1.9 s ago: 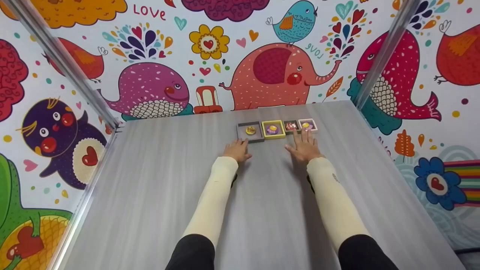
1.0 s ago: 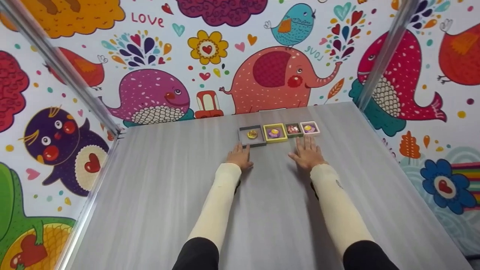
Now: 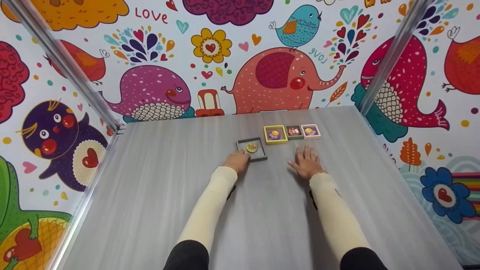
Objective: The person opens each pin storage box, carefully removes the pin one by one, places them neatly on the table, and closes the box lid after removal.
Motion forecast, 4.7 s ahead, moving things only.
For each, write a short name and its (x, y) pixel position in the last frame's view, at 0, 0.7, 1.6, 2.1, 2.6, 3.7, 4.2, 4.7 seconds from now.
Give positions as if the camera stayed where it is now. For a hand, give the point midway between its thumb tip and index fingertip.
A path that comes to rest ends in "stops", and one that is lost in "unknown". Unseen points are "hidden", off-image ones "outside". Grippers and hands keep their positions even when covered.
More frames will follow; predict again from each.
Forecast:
gray hinged pin box: (252, 149) (255, 168) (257, 171) (257, 170) (258, 163) (253, 161) (257, 163) (257, 162)
round yellow pin: (252, 148) (255, 166) (254, 169) (254, 168) (255, 163) hidden hidden hidden
left hand: (248, 164) (253, 180) (255, 173) (256, 171) (255, 166) (248, 153) (259, 164) (261, 165)
right hand: (294, 158) (288, 162) (277, 167) (267, 170) (266, 161) (258, 160) stops

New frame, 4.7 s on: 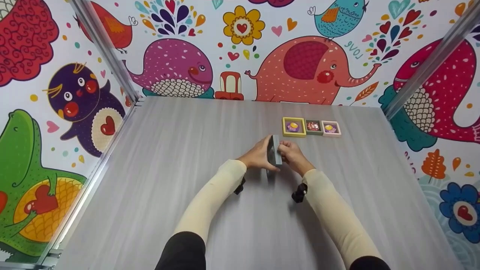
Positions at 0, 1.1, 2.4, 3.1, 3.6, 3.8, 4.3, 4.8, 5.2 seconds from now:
gray hinged pin box: (274, 152) (273, 154) (273, 154) (277, 158) (277, 163) (276, 163) (271, 158) (271, 158) (278, 162)
round yellow pin: hidden hidden hidden (273, 160) (274, 162) (274, 162) (276, 163) (299, 156) (317, 150)
right hand: (278, 152) (275, 151) (278, 147) (292, 155) (297, 164) (294, 161) (269, 166) (274, 162) (315, 150)

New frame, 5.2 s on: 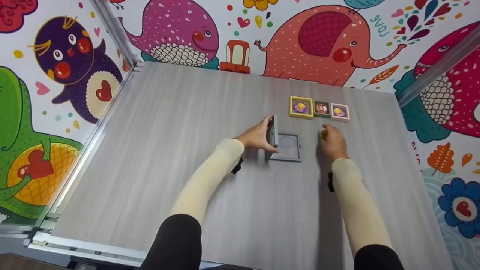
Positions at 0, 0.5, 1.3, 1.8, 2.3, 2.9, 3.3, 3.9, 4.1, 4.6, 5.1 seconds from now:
gray hinged pin box: (282, 144) (282, 144) (283, 143) (282, 144) (282, 143) (279, 134) (283, 134) (286, 135) stops
left hand: (275, 136) (276, 136) (276, 136) (276, 136) (276, 135) (268, 125) (272, 118) (273, 132) (283, 136) (285, 137) (282, 156)
right hand: (321, 134) (325, 141) (296, 137) (296, 138) (296, 139) (300, 146) (298, 158) stops

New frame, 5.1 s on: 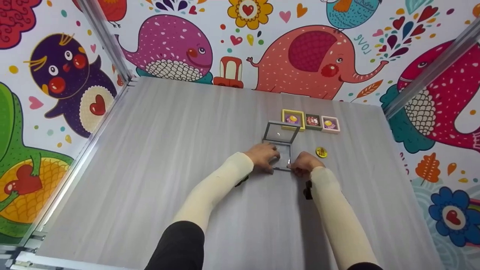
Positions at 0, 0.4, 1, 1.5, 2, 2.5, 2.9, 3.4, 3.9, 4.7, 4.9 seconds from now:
gray hinged pin box: (280, 146) (279, 146) (279, 146) (270, 142) (250, 137) (244, 135) stops
yellow hinged pin box: (293, 119) (293, 119) (293, 119) (293, 119) (293, 119) (293, 119) (293, 119) (293, 119) (293, 120) (291, 131) (291, 137)
left hand: (275, 168) (273, 169) (273, 168) (265, 164) (245, 159) (240, 157) (245, 157) (261, 174) (254, 174) (259, 183) (260, 183)
right hand: (290, 171) (288, 173) (288, 159) (296, 160) (300, 163) (301, 162) (301, 157) (296, 136) (292, 137) (291, 149) (290, 156)

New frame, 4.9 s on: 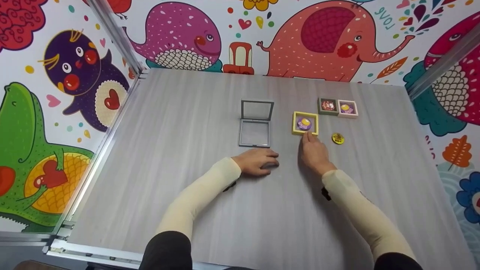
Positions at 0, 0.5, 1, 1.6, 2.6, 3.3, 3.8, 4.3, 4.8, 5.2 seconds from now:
yellow hinged pin box: (305, 124) (302, 141) (302, 141) (303, 142) (306, 145) (307, 146) (307, 146) (305, 145) (302, 149) (302, 150)
left hand: (273, 172) (274, 173) (275, 173) (274, 173) (275, 173) (275, 173) (277, 170) (287, 163) (293, 162) (292, 165)
right hand: (305, 143) (304, 161) (304, 147) (307, 146) (311, 148) (322, 150) (316, 149) (308, 155) (315, 160) (315, 158)

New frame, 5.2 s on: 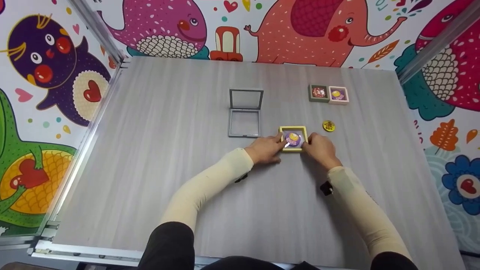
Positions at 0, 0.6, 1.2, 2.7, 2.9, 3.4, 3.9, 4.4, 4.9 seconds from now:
left hand: (283, 154) (284, 156) (292, 138) (291, 136) (291, 136) (290, 135) (287, 135) (289, 137) (293, 138)
right hand: (306, 147) (304, 134) (295, 136) (291, 137) (291, 136) (293, 130) (306, 135) (313, 147) (291, 142)

